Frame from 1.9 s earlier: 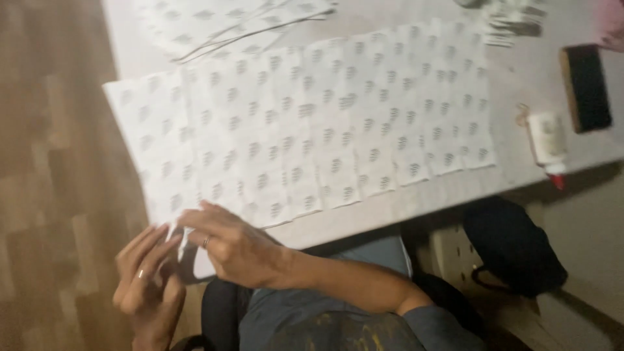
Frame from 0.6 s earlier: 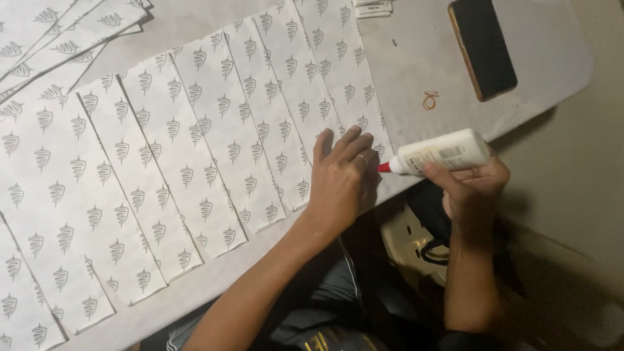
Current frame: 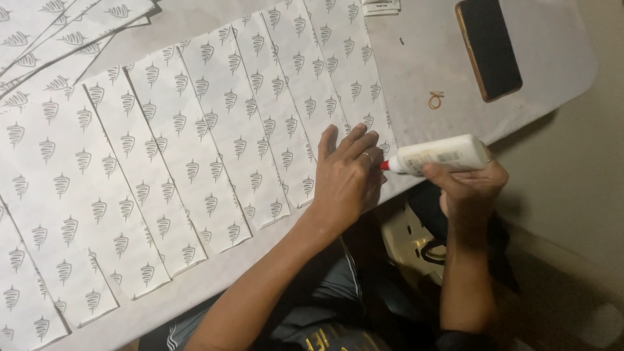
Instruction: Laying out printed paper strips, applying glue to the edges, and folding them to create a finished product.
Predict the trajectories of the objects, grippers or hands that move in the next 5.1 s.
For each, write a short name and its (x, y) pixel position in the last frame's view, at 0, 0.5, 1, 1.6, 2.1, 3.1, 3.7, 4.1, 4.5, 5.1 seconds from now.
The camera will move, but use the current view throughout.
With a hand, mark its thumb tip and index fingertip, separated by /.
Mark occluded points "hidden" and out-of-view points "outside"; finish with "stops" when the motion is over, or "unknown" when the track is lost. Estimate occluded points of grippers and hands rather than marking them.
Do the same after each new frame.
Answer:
white glue bottle with red tip: (437, 157) (448, 157) (440, 162) (450, 167) (393, 175) (429, 162) (367, 187) (379, 184) (345, 195) (339, 198)
left hand: (377, 169)/(375, 162) (385, 175)/(378, 160) (373, 169)/(380, 160) (345, 169)/(346, 170) (347, 186)/(344, 169) (331, 173)/(338, 180) (300, 204)/(301, 192) (307, 201)/(302, 190) (295, 194)/(301, 192) (257, 220)/(260, 215)
right hand: (431, 163)/(442, 161) (441, 161)/(456, 160) (430, 164)/(444, 160) (443, 170)/(458, 178) (385, 183)/(406, 162) (425, 161)/(441, 152) (366, 194)/(384, 174) (378, 189)/(396, 171) (348, 201)/(365, 179) (350, 202)/(366, 180)

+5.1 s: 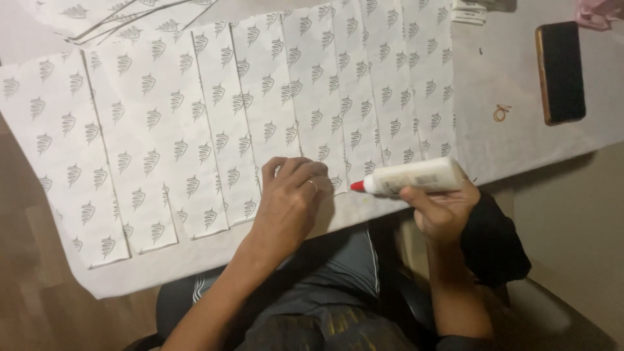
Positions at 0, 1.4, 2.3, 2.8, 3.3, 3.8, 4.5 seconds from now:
white glue bottle with red tip: (411, 178) (418, 183) (371, 188) (359, 187) (330, 197) (301, 205) (293, 210)
left hand: (318, 189)/(324, 184) (286, 183)/(298, 183) (286, 205)/(285, 195) (270, 201)/(283, 195) (240, 220)/(242, 215) (245, 231)/(242, 211) (232, 214)/(242, 209)
right hand: (403, 191)/(423, 174) (405, 193)/(428, 175) (361, 203)/(375, 185) (349, 203)/(363, 181) (326, 210)/(338, 191) (294, 221)/(306, 203) (288, 224)/(299, 205)

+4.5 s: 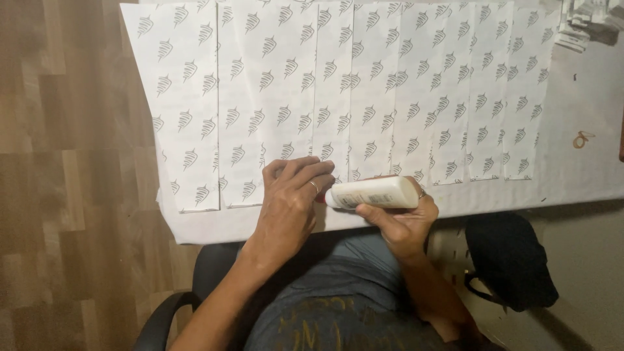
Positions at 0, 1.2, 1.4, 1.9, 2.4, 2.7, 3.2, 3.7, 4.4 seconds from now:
white glue bottle with red tip: (371, 194) (326, 194) (362, 189) (330, 195) (336, 192) (290, 193) (316, 182) (296, 193) (227, 193)
left hand: (320, 186)/(332, 183) (291, 213)/(291, 188) (291, 204)/(290, 189) (278, 192)/(292, 186) (236, 198)/(242, 195) (239, 217)/(238, 200) (240, 203)/(239, 196) (222, 198)/(240, 195) (188, 226)/(183, 194)
right hand: (363, 206)/(379, 190) (318, 210)/(332, 189) (353, 204)/(366, 187) (325, 208)/(341, 189) (333, 204)/(348, 186) (286, 206)/(300, 187) (311, 196)/(326, 178) (292, 205)/(306, 187) (228, 206)/(241, 186)

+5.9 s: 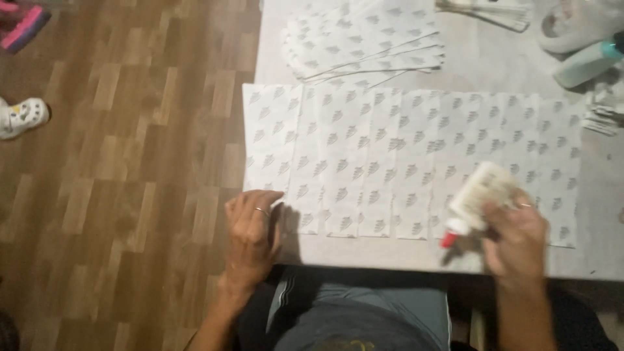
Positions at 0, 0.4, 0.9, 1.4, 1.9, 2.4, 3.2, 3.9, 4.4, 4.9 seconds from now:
white glue bottle with red tip: (478, 200) (610, 245) outside stops
left hand: (281, 205)/(283, 197) (453, 215)/(459, 209) (557, 236)/(567, 233) (546, 228)/(552, 228) (537, 223)/(541, 219) (537, 220)/(549, 212) (531, 228)/(549, 226) (520, 222)/(524, 221) (505, 220)/(506, 221) (505, 220)/(508, 216)
right hand: (489, 204)/(496, 192) (615, 241)/outside (580, 234)/(581, 225) (581, 230)/(579, 228) (571, 219)/(581, 223) (577, 212)/(590, 213) (567, 222)/(568, 213) (544, 222)/(542, 221) (541, 216)/(545, 219) (538, 212)/(547, 211)

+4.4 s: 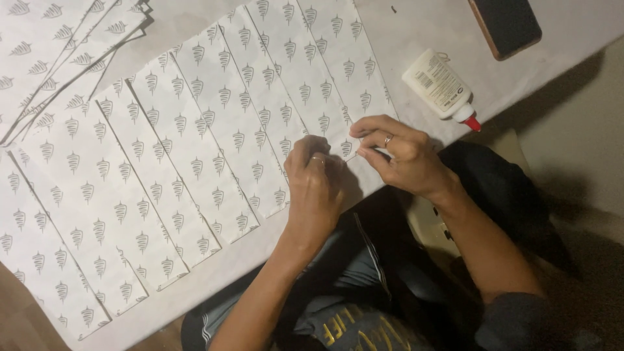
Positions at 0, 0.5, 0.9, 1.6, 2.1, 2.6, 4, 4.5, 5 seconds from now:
left hand: (333, 165)/(334, 165) (332, 166)/(331, 161) (341, 169)/(337, 155) (298, 193)/(299, 192) (295, 183)/(295, 188) (289, 187)/(296, 186) (266, 213)/(258, 210) (267, 210)/(263, 202) (265, 212)/(263, 203)
right hand: (355, 146)/(360, 147) (352, 142)/(356, 137) (353, 143)/(356, 137) (321, 182)/(319, 177) (315, 173)/(323, 171) (319, 169)/(317, 162) (284, 205)/(283, 200) (287, 204)/(283, 197) (288, 200)/(283, 199)

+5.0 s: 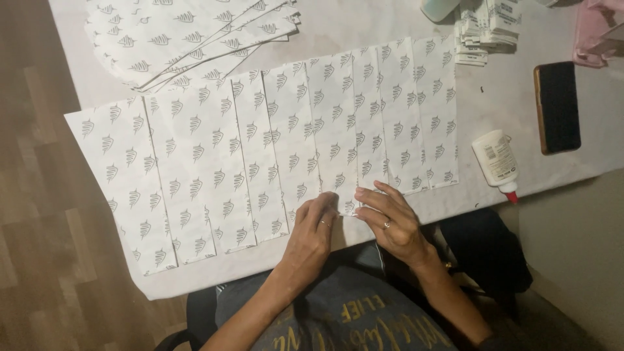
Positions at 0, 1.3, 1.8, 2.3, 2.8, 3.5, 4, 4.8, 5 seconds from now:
left hand: (333, 216)/(333, 208) (346, 206)/(335, 200) (322, 229)/(323, 219) (297, 231)/(296, 225) (298, 224)/(294, 226) (305, 222)/(297, 218) (259, 245)/(260, 235) (262, 233)/(258, 232) (262, 231)/(259, 229)
right hand: (356, 213)/(355, 211) (351, 209)/(355, 201) (349, 210)/(350, 200) (315, 226)/(314, 221) (314, 221)/(320, 220) (313, 219)/(314, 212) (287, 236)/(284, 220) (279, 227)/(285, 227) (274, 228)/(278, 222)

